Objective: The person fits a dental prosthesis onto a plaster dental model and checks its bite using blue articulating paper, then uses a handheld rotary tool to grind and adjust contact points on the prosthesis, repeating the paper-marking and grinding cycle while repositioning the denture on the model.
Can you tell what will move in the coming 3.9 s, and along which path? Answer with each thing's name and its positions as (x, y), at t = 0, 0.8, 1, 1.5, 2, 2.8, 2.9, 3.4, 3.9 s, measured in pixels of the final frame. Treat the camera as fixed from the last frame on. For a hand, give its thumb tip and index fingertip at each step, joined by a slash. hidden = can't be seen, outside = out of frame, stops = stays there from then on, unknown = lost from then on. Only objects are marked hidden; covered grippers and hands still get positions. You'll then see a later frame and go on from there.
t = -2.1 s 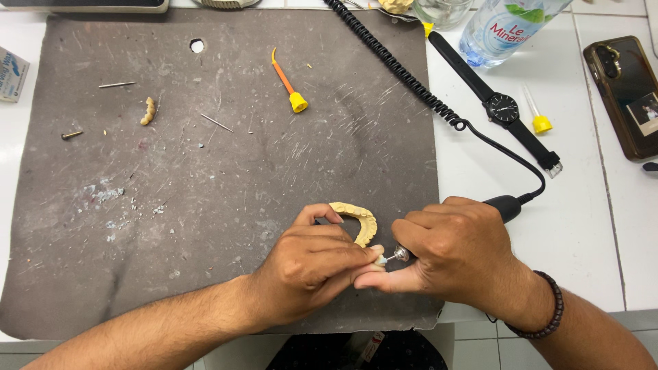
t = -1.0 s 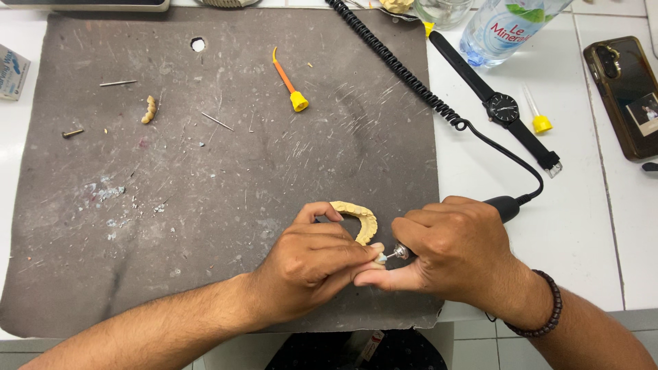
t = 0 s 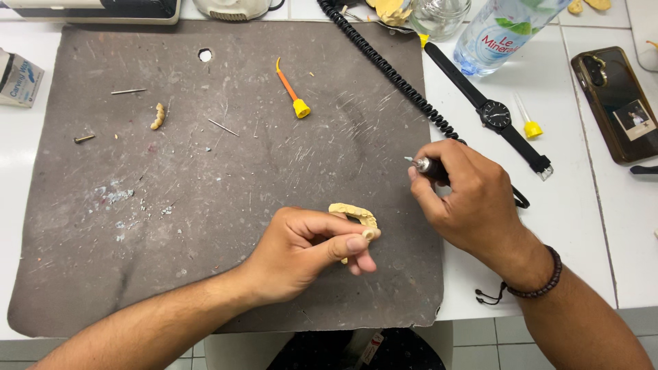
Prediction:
black handheld rotary tool: (459, 179) (443, 167) (439, 163) (439, 217) (445, 219) stops
small ivory dental crown: (368, 234) (356, 216) (356, 216) (377, 247) (375, 247) (376, 251) stops
left hand: (357, 240)/(372, 242) (354, 232)/(352, 213) (354, 232)/(351, 218) (370, 262)/(371, 248) (368, 263)/(372, 250) (371, 269)/(373, 255) stops
right hand: (414, 172)/(424, 163) (395, 178)/(398, 157) (392, 175)/(396, 152) (355, 269)/(412, 234) (357, 275)/(420, 242) (358, 278)/(424, 242) (358, 279)/(421, 245) stops

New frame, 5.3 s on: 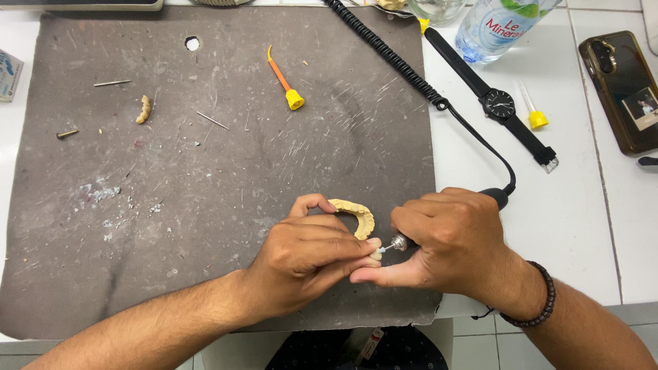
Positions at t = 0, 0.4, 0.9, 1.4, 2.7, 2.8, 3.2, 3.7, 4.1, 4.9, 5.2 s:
black handheld rotary tool: (448, 220) (445, 224) (444, 225) (443, 236) (438, 162) (435, 156) (432, 155) (437, 155) stops
small ivory dental crown: (375, 253) (375, 253) (374, 254) (368, 242) (350, 200) (351, 204) (349, 206) (353, 209) (353, 215) (361, 225) (361, 226)
yellow plaster dental arch model: (365, 217) (365, 217) (365, 217) (365, 217) (365, 217) (365, 217) (365, 217) (361, 224) (364, 225) (375, 232) (376, 232)
left hand: (368, 270)/(373, 254) (369, 270)/(373, 256) (370, 270)/(373, 256) (366, 265)/(369, 248) (346, 214)/(346, 200) (349, 220)/(351, 207) (343, 221)/(346, 211) (343, 224)/(348, 210) (347, 232)/(352, 208) (355, 249)/(360, 205) (354, 249)/(361, 208)
right hand: (356, 280)/(424, 246) (355, 282)/(416, 248) (356, 282)/(415, 249) (387, 250)/(379, 235) (390, 172)/(388, 146) (391, 176)/(390, 145) (394, 180)/(396, 149) (364, 227)/(363, 210) (369, 226)/(363, 209) (366, 239)/(361, 217) (368, 237)/(365, 223)

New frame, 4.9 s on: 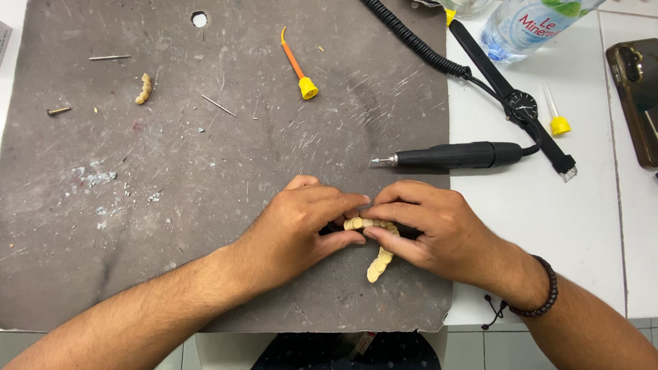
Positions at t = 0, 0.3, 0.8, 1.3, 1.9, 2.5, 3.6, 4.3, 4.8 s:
small ivory dental crown: (367, 223) (367, 225) (367, 225) (376, 229) (388, 230) (388, 235) (389, 216) (386, 214) hidden
yellow plaster dental arch model: (386, 233) (386, 233) (386, 234) (385, 239) (397, 245) (402, 250) (392, 230) stops
dark blue articulating paper: hidden hidden hidden hidden hidden hidden (327, 239) (367, 225) (368, 216)
left hand: (360, 248)/(368, 203) (358, 248)/(368, 206) (359, 247)/(367, 209) (356, 243)/(366, 232) (368, 248)/(371, 219) (369, 256)/(379, 229) (330, 256)/(338, 228) (350, 233)/(360, 215) (358, 223)/(364, 209)
right hand: (371, 237)/(367, 215) (373, 236)/(372, 221) (373, 240)/(372, 219) (383, 239)/(387, 226) (397, 236)/(395, 229) (399, 241)/(396, 232) (397, 223)/(398, 212) (380, 245)/(384, 209) (384, 223)/(388, 201)

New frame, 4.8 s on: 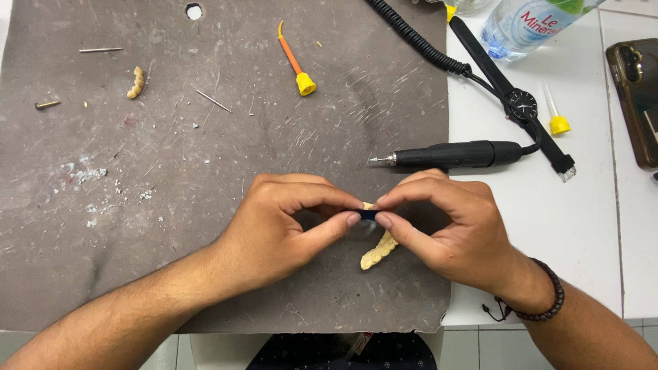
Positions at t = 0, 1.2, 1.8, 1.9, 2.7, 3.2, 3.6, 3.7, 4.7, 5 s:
small ivory dental crown: hidden (370, 212) (371, 213) (372, 215) (378, 238) (390, 212) (382, 211) (384, 212) (362, 213) (363, 214)
yellow plaster dental arch model: (390, 230) (373, 226) stops
dark blue articulating paper: (366, 215) (362, 217) (362, 208) (363, 208) (352, 226) (358, 205) (362, 208) (357, 210) stops
left hand: (355, 222)/(362, 209) (355, 220)/(355, 210) (355, 215)/(354, 205) (357, 215)/(357, 205) (354, 234)/(367, 197) (350, 222)/(349, 172) (345, 221)/(353, 202) (344, 224)/(353, 206) (348, 221)/(353, 201) (348, 220)/(352, 199)
right hand: (382, 222)/(386, 201) (369, 225)/(377, 208) (372, 218)/(375, 206) (372, 224)/(377, 206) (380, 250)/(377, 228) (394, 223)/(386, 205) (380, 222)/(384, 202) (383, 222)/(388, 202) (361, 228)/(366, 204) (364, 230)/(371, 202)

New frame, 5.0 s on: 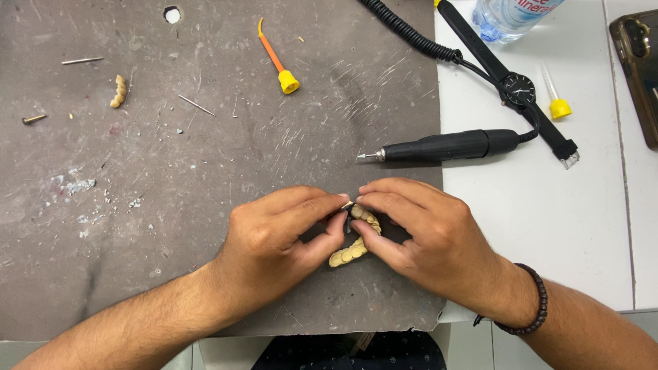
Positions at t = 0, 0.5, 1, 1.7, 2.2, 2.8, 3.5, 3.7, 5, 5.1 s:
dark blue articulating paper: (349, 210) (353, 209) (356, 206) (354, 220) (360, 213) (363, 204) (361, 208) (359, 208) (336, 217) (321, 206)
left hand: (340, 219)/(344, 198) (344, 221)/(348, 199) (347, 220)/(354, 198) (344, 232)/(357, 204) (348, 230)/(359, 195) (353, 222)/(356, 200) (353, 221)/(355, 204) (352, 220)/(353, 205) (342, 229)/(332, 221) (336, 214)/(328, 204)
right hand: (360, 228)/(365, 199) (361, 228)/(363, 212) (363, 226)/(363, 206) (372, 232)/(368, 211) (375, 225)/(372, 205) (387, 217)/(385, 206) (377, 221)/(380, 210) (380, 227)/(379, 212) (365, 240)/(360, 216) (363, 239)/(358, 216)

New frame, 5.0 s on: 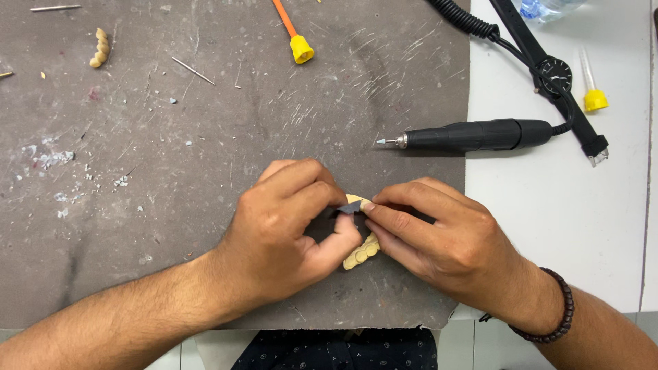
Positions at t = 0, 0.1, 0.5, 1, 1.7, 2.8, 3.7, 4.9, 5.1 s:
black handheld rotary tool: (471, 136) (471, 136) (471, 136) (471, 136) (471, 136) (471, 136) (465, 142) (468, 220) (467, 222)
small ivory dental crown: (366, 206) (366, 205) (366, 204) (367, 204) (388, 201) (395, 206) (369, 196) (380, 257) (380, 257)
dark blue articulating paper: (350, 209) (333, 195) (331, 215) (339, 219) (351, 224) stops
left hand: (349, 219)/(339, 210) (343, 202)/(335, 191) (338, 225)/(355, 196) (347, 224)/(351, 208) (343, 202)/(348, 172) (381, 228)/(399, 200) (361, 212)/(366, 187) (366, 266)/(374, 248) (366, 265)/(374, 249)
right hand: (372, 231)/(368, 206) (370, 230)/(367, 205) (369, 218)/(375, 206) (371, 217)/(372, 203) (399, 208)/(399, 191) (417, 201)/(416, 194) (425, 155)/(419, 120) (352, 292)/(424, 248) (351, 292)/(424, 248)

